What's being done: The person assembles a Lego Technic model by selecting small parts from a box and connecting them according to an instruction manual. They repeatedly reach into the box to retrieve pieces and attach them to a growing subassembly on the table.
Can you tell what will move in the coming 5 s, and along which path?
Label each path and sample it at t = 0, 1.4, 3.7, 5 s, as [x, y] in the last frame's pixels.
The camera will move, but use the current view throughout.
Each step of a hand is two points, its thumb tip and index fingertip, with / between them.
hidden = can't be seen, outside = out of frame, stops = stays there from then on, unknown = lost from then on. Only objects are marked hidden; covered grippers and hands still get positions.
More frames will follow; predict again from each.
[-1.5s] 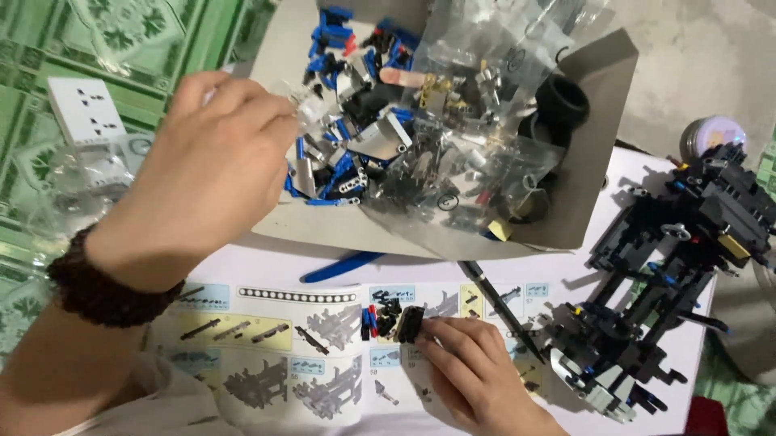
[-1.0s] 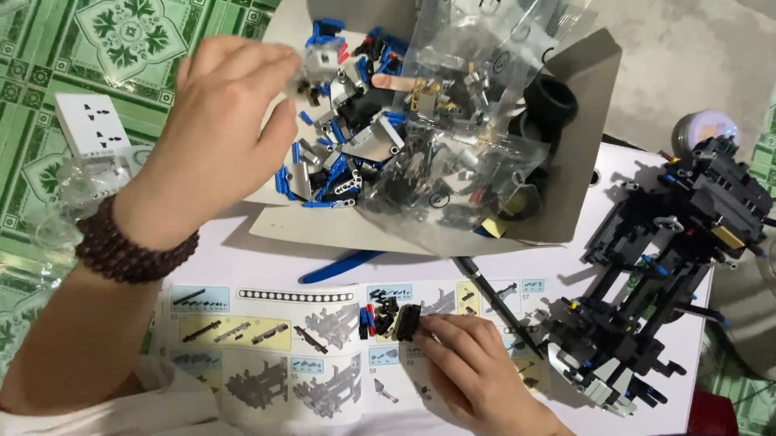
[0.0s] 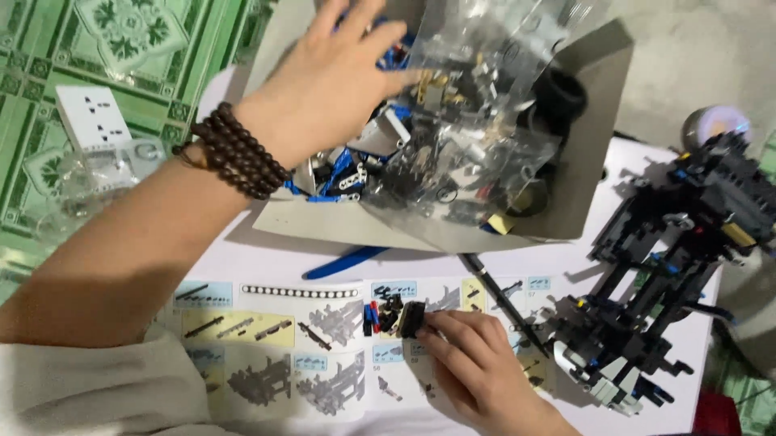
clear bag of tan and grey parts: [475, 61] [475, 61] [487, 74] [361, 61]
left hand: [345, 88]/[416, 68] [331, 71]/[365, 54] [453, 53]/[454, 38] [538, 176]/[529, 192]

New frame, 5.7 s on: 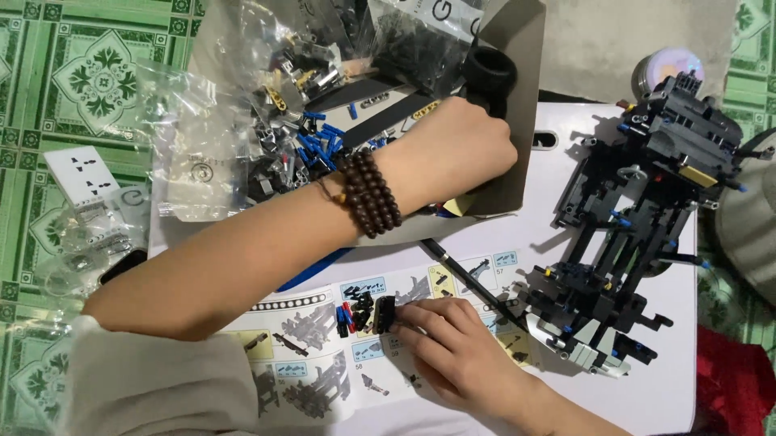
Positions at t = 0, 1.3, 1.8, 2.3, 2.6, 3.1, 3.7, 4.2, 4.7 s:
bag of dark parts marked G: [424, 39] outside outside [403, 31] hidden hidden hidden hidden hidden
left hand: [469, 147]/[465, 170] [413, 63]/[460, 22] [435, 73]/[446, 81] [413, 85]/[430, 97] [363, 295]/[373, 298] [342, 293]/[356, 291] [385, 344]/[385, 314] [360, 307]/[367, 296] [345, 282]/[350, 294]
right hand: [414, 354]/[394, 330] [415, 342]/[410, 342] [407, 337]/[405, 338] [411, 344]/[404, 332] [416, 345]/[409, 330] [402, 329]/[391, 319] [399, 339]/[398, 332] [376, 351]/[375, 322] [389, 342]/[390, 300]

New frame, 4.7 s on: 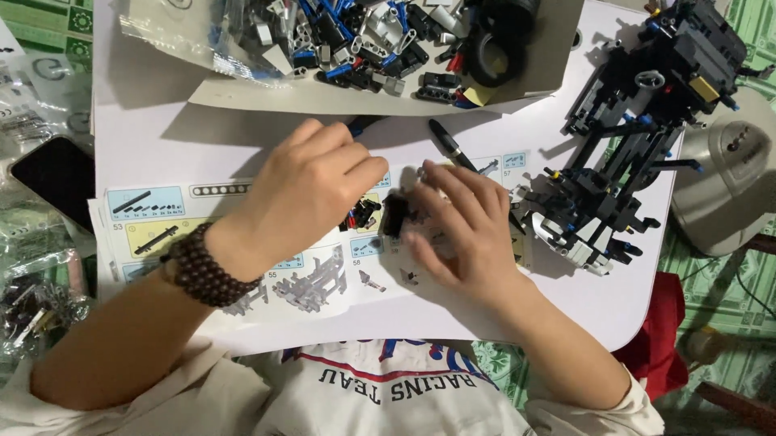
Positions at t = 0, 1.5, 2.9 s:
small black Lego subassembly: [394, 214] [394, 214] [427, 206]
left hand: [362, 166]/[369, 177] [361, 221]/[357, 225] [366, 262]/[397, 259]
right hand: [406, 233]/[412, 188] [398, 271]/[384, 234] [433, 217]/[429, 205]

